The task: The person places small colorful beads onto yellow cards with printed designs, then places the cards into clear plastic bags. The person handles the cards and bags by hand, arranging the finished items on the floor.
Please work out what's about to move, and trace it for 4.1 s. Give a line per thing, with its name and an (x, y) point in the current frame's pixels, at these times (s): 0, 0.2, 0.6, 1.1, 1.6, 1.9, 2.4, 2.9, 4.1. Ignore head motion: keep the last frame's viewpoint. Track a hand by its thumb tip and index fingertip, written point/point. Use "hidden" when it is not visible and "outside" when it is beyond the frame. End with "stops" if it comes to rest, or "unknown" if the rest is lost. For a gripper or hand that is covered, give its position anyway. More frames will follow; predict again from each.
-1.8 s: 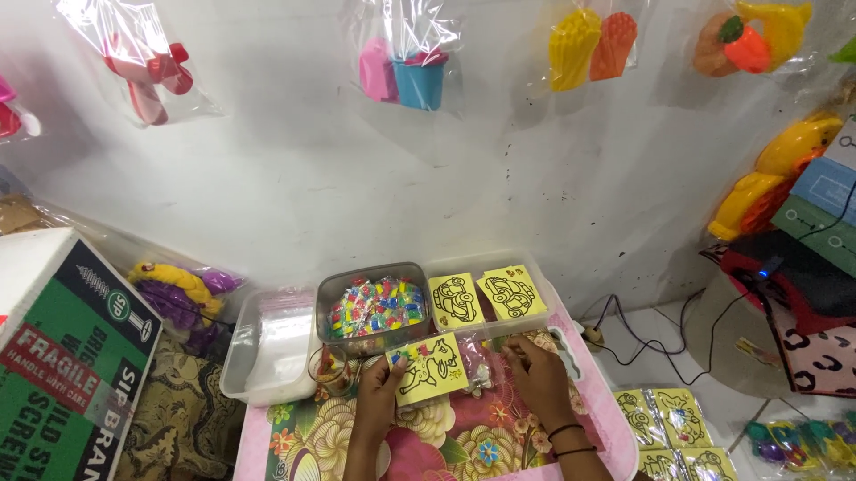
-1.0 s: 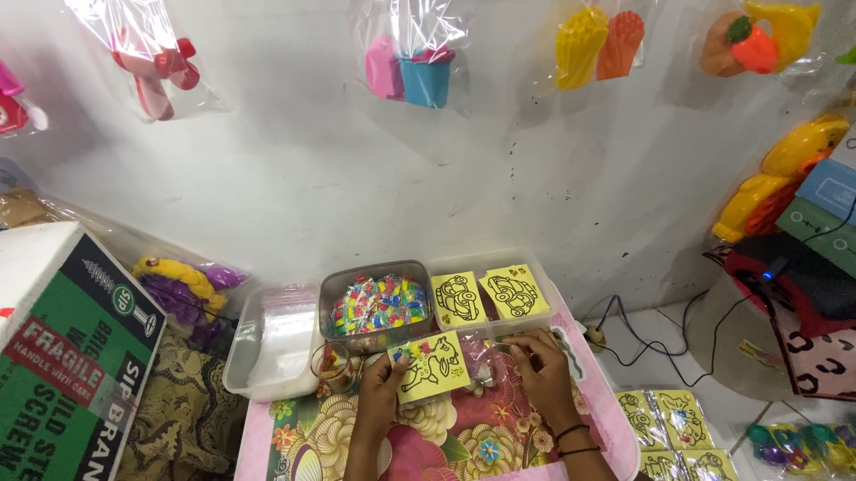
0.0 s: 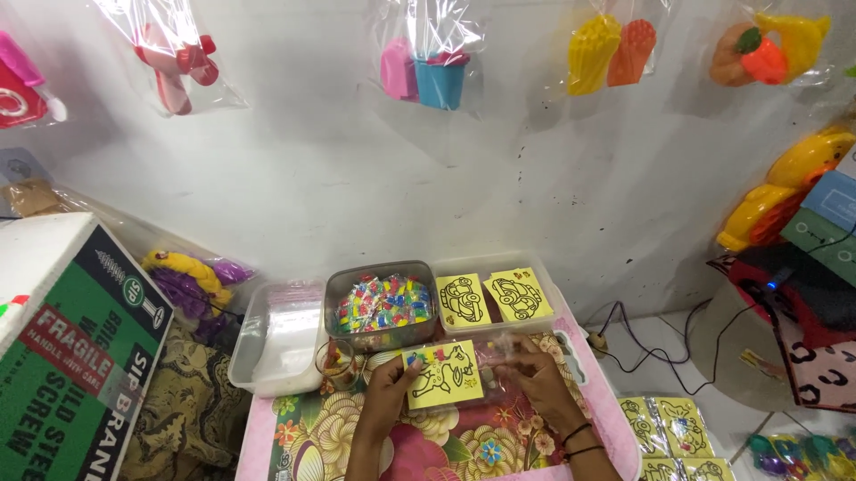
yellow printed card with colorful pieces in a clear plastic bag: (444, 374) (452, 379) (465, 383) stops
left hand: (417, 364)/(428, 367) (426, 368)/(430, 382) (440, 373)/(445, 381) (455, 386)/(456, 374) stops
right hand: (493, 372)/(487, 366) (489, 376)/(482, 369) (486, 382)/(479, 371) (486, 384)/(479, 374) (486, 388)/(480, 375) (496, 374)/(492, 366) (492, 378)/(489, 370) (488, 383)/(483, 374) (485, 389)/(476, 375)

